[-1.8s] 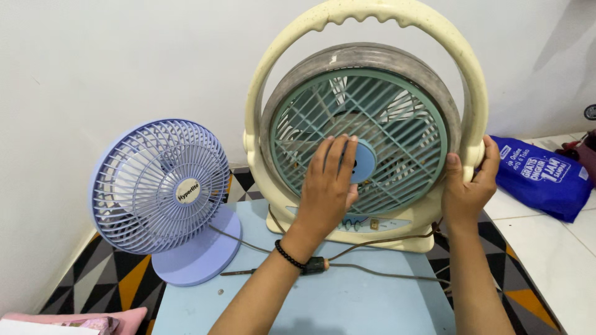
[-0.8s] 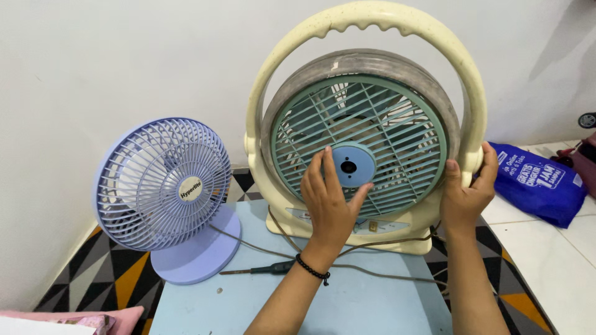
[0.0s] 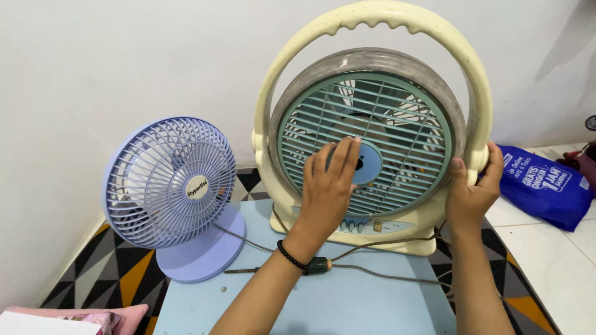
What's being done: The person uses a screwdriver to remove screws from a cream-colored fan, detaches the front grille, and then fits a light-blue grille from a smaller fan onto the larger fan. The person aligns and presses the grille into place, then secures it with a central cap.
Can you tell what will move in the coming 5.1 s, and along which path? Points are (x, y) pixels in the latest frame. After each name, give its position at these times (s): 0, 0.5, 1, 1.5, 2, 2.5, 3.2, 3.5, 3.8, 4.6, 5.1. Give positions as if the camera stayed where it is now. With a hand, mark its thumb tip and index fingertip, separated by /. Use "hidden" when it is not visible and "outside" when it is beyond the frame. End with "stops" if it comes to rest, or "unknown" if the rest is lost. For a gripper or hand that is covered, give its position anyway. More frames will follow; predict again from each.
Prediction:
round green and blue fan cap: hidden hidden hidden outside outside outside (101, 332) (200, 294) (268, 261) (350, 181) (345, 172)
left hand: (355, 184)/(357, 140) (346, 181)/(359, 144) (309, 223)/(291, 192) (210, 270)/(183, 256) outside outside (152, 314)/(159, 310) (213, 281)/(220, 279) (262, 250)/(256, 239) (348, 195)/(334, 167) (341, 192)/(328, 166)
right hand: (454, 157)/(486, 142) (457, 160)/(489, 147) (459, 168)/(498, 154) (343, 220)/(362, 200) (273, 254)/(272, 239) (269, 261)/(264, 245) (270, 266)/(268, 251) (274, 279)/(268, 260) (322, 265)/(318, 253) (379, 200)/(378, 190) (371, 192)/(383, 169)

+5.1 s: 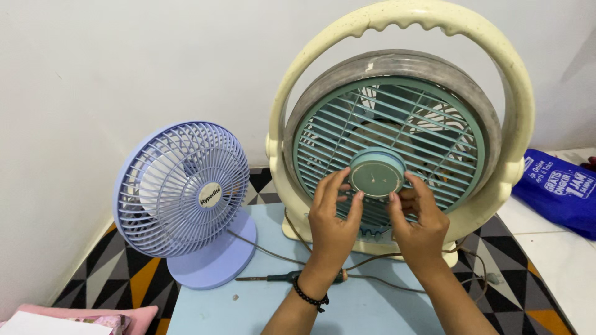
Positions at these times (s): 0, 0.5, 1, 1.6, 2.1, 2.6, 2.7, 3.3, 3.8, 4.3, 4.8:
left hand: (361, 195)/(349, 168) (362, 197)/(348, 171) (380, 198)/(359, 162) (404, 192)/(396, 161) (409, 201)/(414, 189) (398, 198)/(364, 167) (404, 196)/(369, 165) (419, 199)/(417, 183) (401, 194)/(368, 161) (382, 203)/(384, 171) (310, 193)/(290, 173)
right hand: (392, 195)/(406, 172) (393, 194)/(406, 171) (397, 203)/(405, 184) (423, 214)/(419, 205) (436, 214)/(432, 206) (507, 190)/(536, 180) (492, 196)/(521, 184) (470, 200)/(501, 188) (466, 202)/(495, 190) (464, 203)/(492, 190) (435, 207)/(479, 193)

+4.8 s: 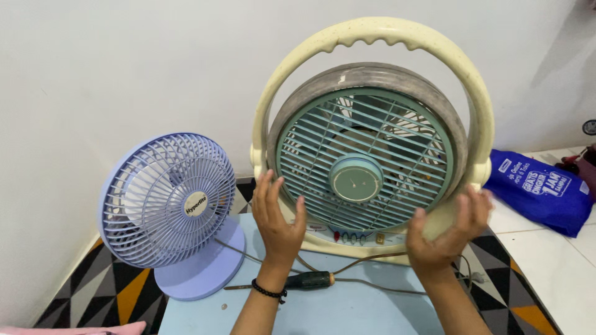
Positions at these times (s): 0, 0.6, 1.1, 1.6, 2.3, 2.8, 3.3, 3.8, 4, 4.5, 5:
round green and blue fan cap: (356, 181) (368, 183) (364, 182) (362, 183) (361, 183) (361, 184) stops
left hand: (301, 199)/(281, 179) (285, 206)/(264, 189) (289, 210)/(275, 188) (290, 211)/(274, 189) (291, 213)/(275, 189) (291, 214)/(274, 191) (290, 215)/(274, 192) stops
right hand: (421, 210)/(461, 196) (356, 214)/(345, 181) (360, 207)/(353, 177) (369, 214)/(373, 183) (364, 209)/(351, 180) (368, 223)/(368, 189) (367, 213)/(358, 180) (370, 222)/(370, 188) (374, 221)/(378, 188) (368, 215)/(358, 184) (375, 226)/(372, 192)

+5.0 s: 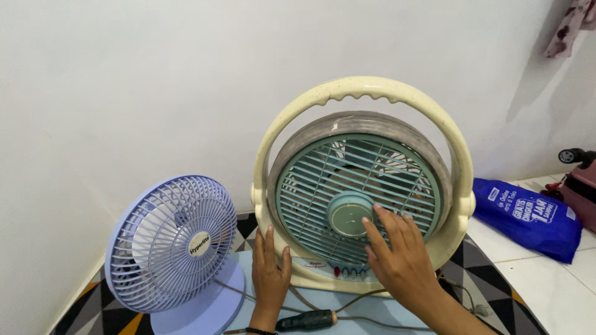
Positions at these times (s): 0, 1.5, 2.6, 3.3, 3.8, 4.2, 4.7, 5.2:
right hand: (368, 252)/(363, 220) (365, 242)/(342, 213) (366, 244)/(348, 213) (364, 245)/(367, 212) (358, 240)/(335, 214) (354, 235)/(339, 209) (362, 255)/(367, 219) (357, 242)/(343, 212)

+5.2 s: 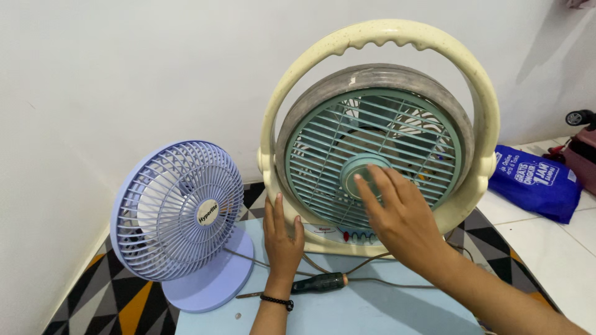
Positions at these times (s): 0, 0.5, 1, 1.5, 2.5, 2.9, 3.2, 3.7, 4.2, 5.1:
right hand: (374, 210)/(360, 179) (380, 200)/(361, 171) (381, 217)/(381, 180) (374, 201)/(347, 176) (376, 197)/(388, 166) (383, 197)/(400, 183) (380, 199)/(357, 163) (377, 197)/(356, 165) (367, 198)/(398, 188) (374, 197)/(350, 169)

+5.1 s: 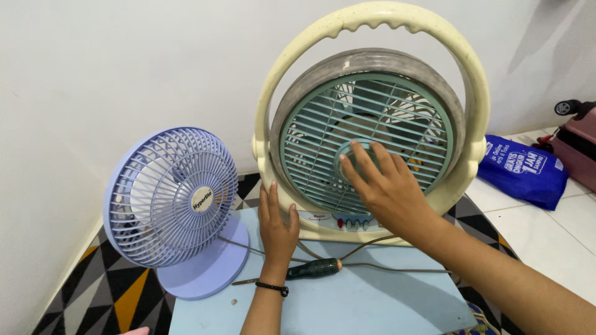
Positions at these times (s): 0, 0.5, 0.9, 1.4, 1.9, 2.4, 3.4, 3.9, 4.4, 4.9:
right hand: (368, 182)/(344, 155) (371, 190)/(370, 155) (373, 205)/(379, 174) (373, 180)/(353, 157) (368, 183)/(368, 155) (373, 196)/(375, 168) (361, 187)/(365, 155) (369, 195)/(377, 164) (373, 183)/(349, 158) (359, 175)/(364, 145)

